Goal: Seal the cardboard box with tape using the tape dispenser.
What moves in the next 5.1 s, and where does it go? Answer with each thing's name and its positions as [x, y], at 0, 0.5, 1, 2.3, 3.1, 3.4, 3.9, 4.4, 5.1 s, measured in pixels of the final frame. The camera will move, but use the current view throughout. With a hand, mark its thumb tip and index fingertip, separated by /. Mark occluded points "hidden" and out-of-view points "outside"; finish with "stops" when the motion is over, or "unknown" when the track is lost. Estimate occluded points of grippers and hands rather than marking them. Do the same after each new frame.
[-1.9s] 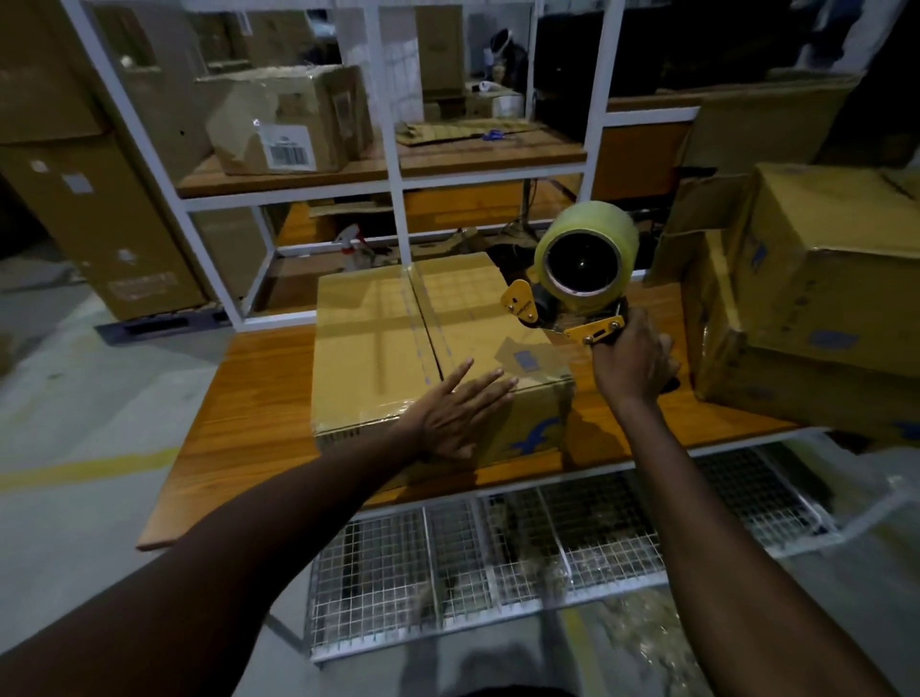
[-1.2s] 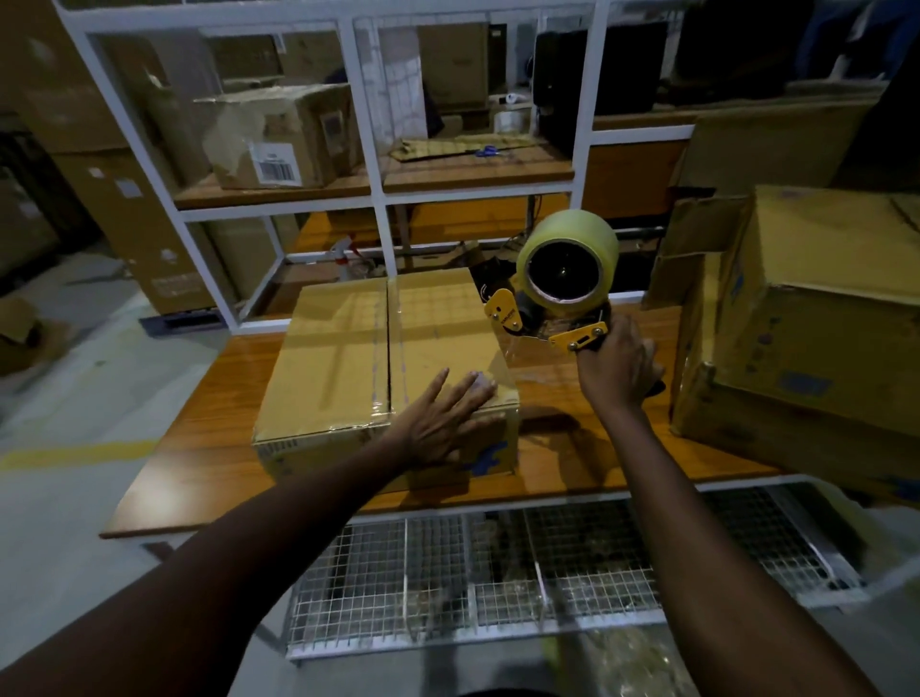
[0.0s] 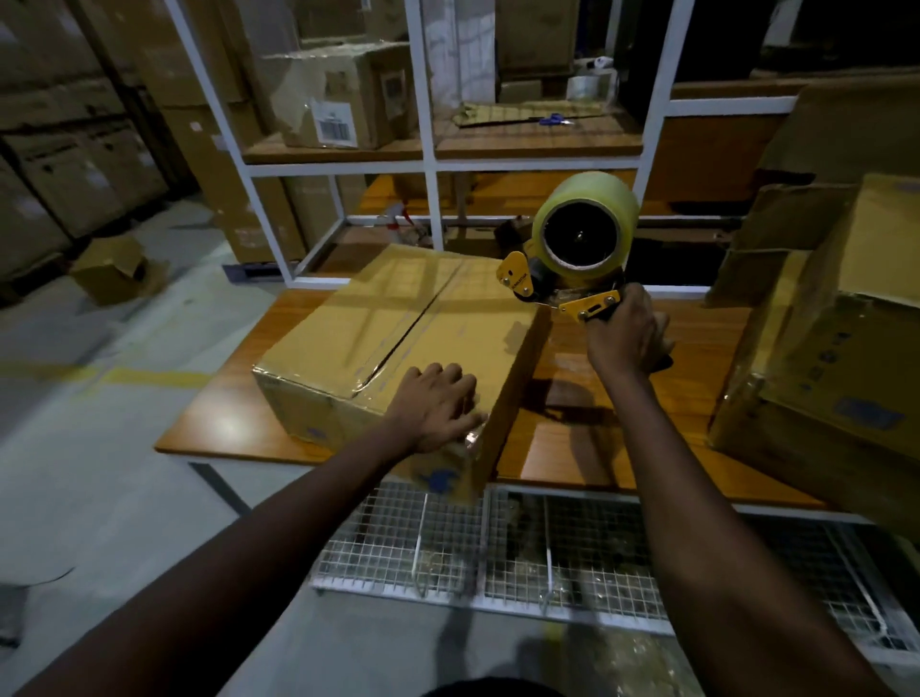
cardboard box with blue logo: [405, 359] [398, 370] [330, 353] [377, 351] stops
yellow and black tape dispenser with tape roll: [574, 264] [502, 246] [465, 258] [263, 281] [256, 292] [266, 324] [297, 337] [302, 354] [305, 353]
left hand: [483, 413]/[461, 393] [408, 440]/[431, 373] [403, 407]/[385, 361] [224, 350]/[249, 360] [220, 361]/[209, 347] [196, 397]/[191, 375] [203, 406]/[203, 394] [234, 403]/[231, 406] [238, 415]/[229, 402]
right hand: [603, 312]/[617, 301] [535, 293]/[546, 282] [495, 299]/[509, 290] [304, 310]/[322, 296] [302, 323]/[312, 305] [317, 347]/[320, 326] [342, 357]/[346, 339] [348, 368]/[352, 348] [347, 370]/[354, 348]

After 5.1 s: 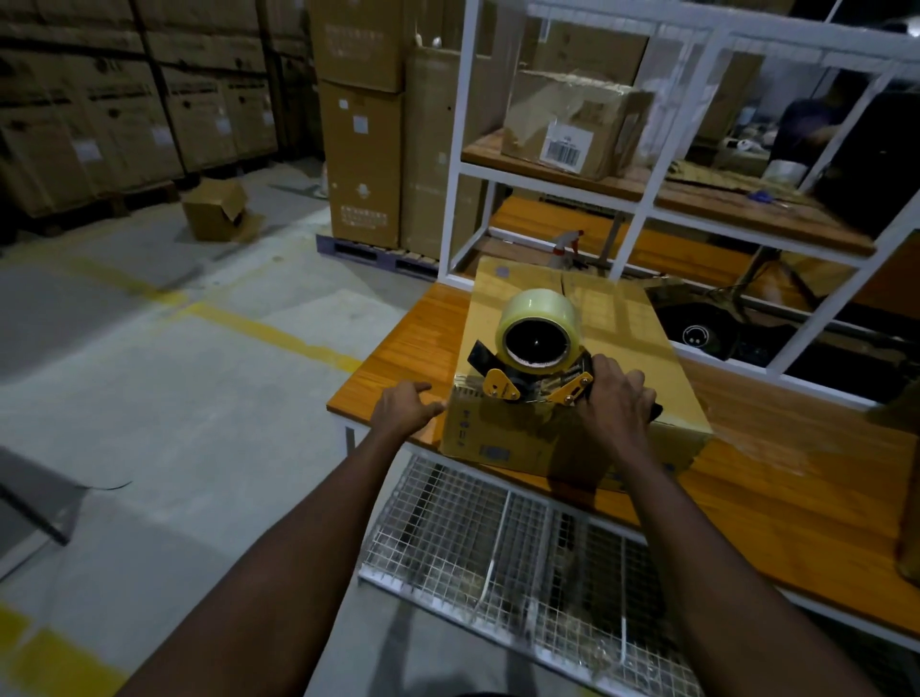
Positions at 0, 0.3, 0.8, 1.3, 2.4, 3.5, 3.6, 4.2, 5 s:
yellow and black tape dispenser with tape roll: [538, 362] [537, 363] [539, 365] [537, 366] [586, 384] [648, 399] [658, 401] [653, 408] [679, 418]
left hand: [447, 401]/[428, 384] [451, 406]/[456, 368] [458, 414]/[441, 375] [478, 405]/[465, 364] [536, 413]/[509, 368] [622, 444]/[577, 390] [622, 445]/[578, 391] [639, 444]/[581, 388] [653, 453]/[611, 398]
right hand: [581, 392]/[593, 372] [583, 394]/[595, 372] [583, 394]/[594, 378] [584, 397]/[595, 375] [665, 410]/[667, 384] [738, 426]/[735, 399] [748, 431]/[750, 402] [751, 447]/[748, 417] [778, 468]/[777, 440]

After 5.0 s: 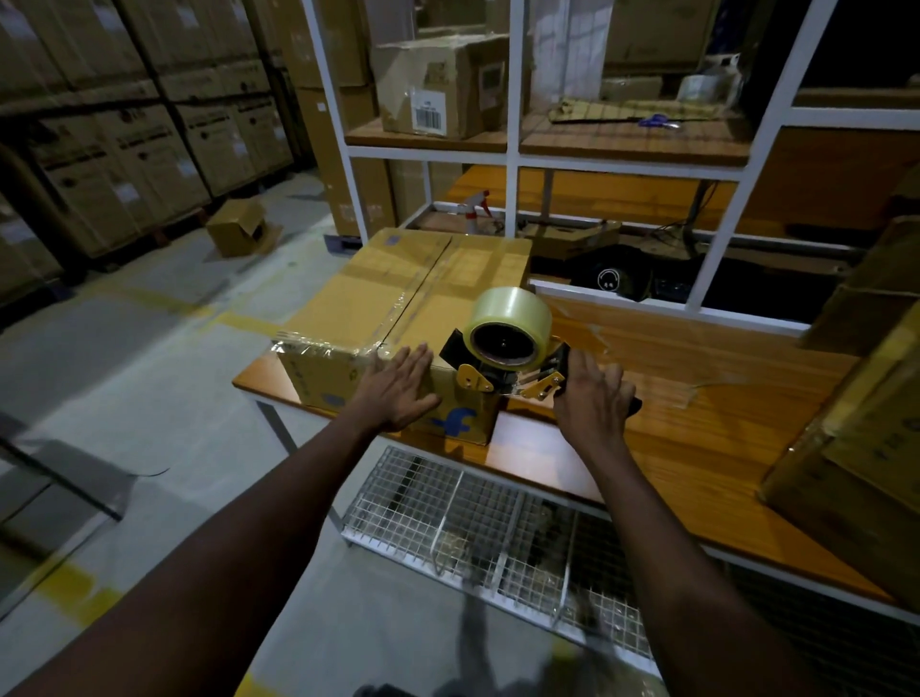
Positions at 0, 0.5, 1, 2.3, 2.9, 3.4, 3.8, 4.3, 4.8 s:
yellow and black tape dispenser with tape roll: [507, 359] [533, 373] [548, 396] [586, 391] [590, 417] [601, 418] stops
left hand: [440, 392]/[428, 346] [456, 381]/[453, 345] [459, 389]/[455, 348] [470, 383]/[451, 347] [468, 388]/[452, 345] [445, 384]/[435, 343] [280, 348]/[264, 326] [299, 386]/[283, 360] [277, 369]/[282, 359]
right hand: [572, 395]/[572, 369] [581, 415]/[592, 383] [598, 436]/[606, 414] [607, 437]/[631, 432] [601, 455]/[617, 448] [518, 380]/[553, 354] [339, 359]/[360, 338] [297, 348]/[318, 335] [299, 351]/[318, 335]

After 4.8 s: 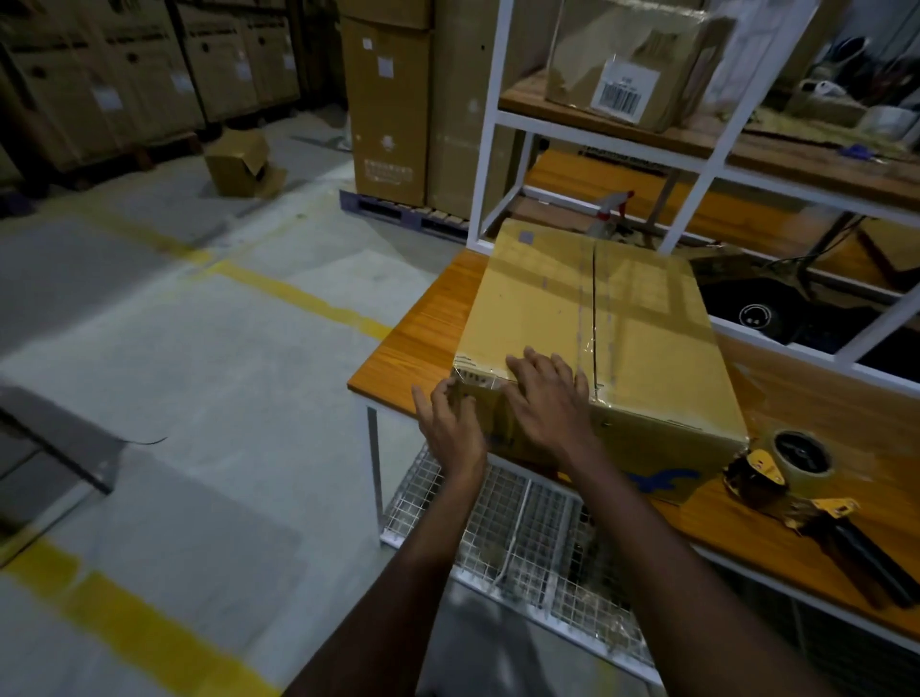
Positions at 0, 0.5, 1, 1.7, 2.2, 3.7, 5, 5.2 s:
left hand: [465, 396]/[459, 380] [456, 361]/[463, 390] [461, 365]/[434, 373] [477, 375]/[477, 340] [521, 382]/[513, 347] [689, 411]/[664, 375] [702, 413]/[664, 374] [688, 412]/[663, 373]
right hand: [504, 379]/[511, 356] [500, 380]/[510, 358] [488, 370]/[515, 367] [539, 405]/[552, 364] [552, 352]/[562, 325] [761, 420]/[749, 411] [725, 419]/[738, 407] [716, 416]/[736, 412]

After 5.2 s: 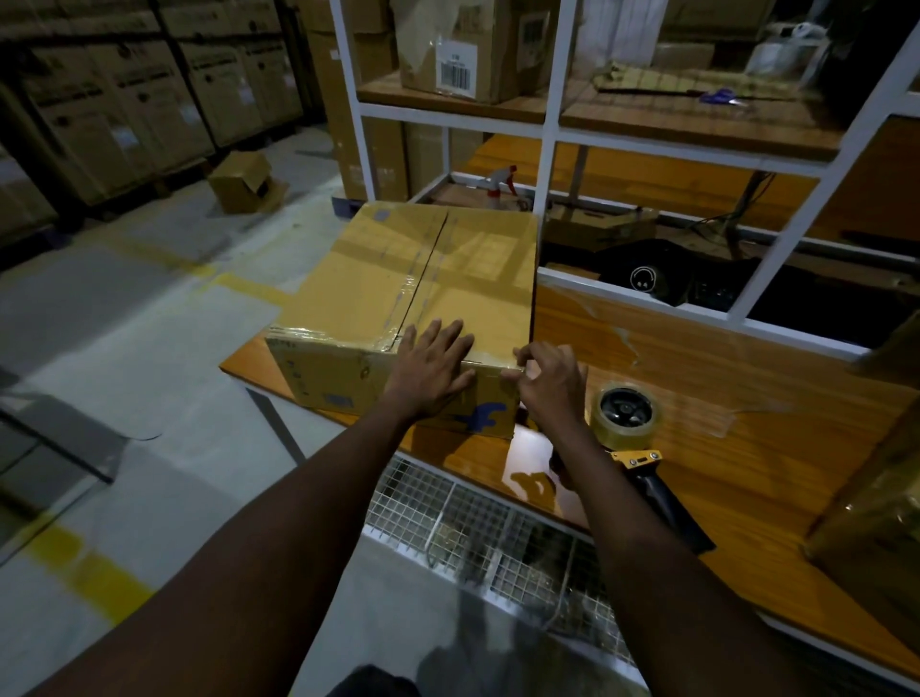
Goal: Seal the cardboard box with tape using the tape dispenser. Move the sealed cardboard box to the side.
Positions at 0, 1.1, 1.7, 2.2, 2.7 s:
cardboard box with blue logo: [410, 315] [393, 315] [376, 332] [439, 298] outside
left hand: [472, 370]/[465, 335] [281, 354]/[289, 320] [297, 411]/[290, 348] [340, 382]/[321, 308] [745, 287]/[810, 40]
right hand: [503, 372]/[519, 367] [468, 401]/[493, 368] [421, 449]/[446, 391] [500, 443]/[540, 373] unknown

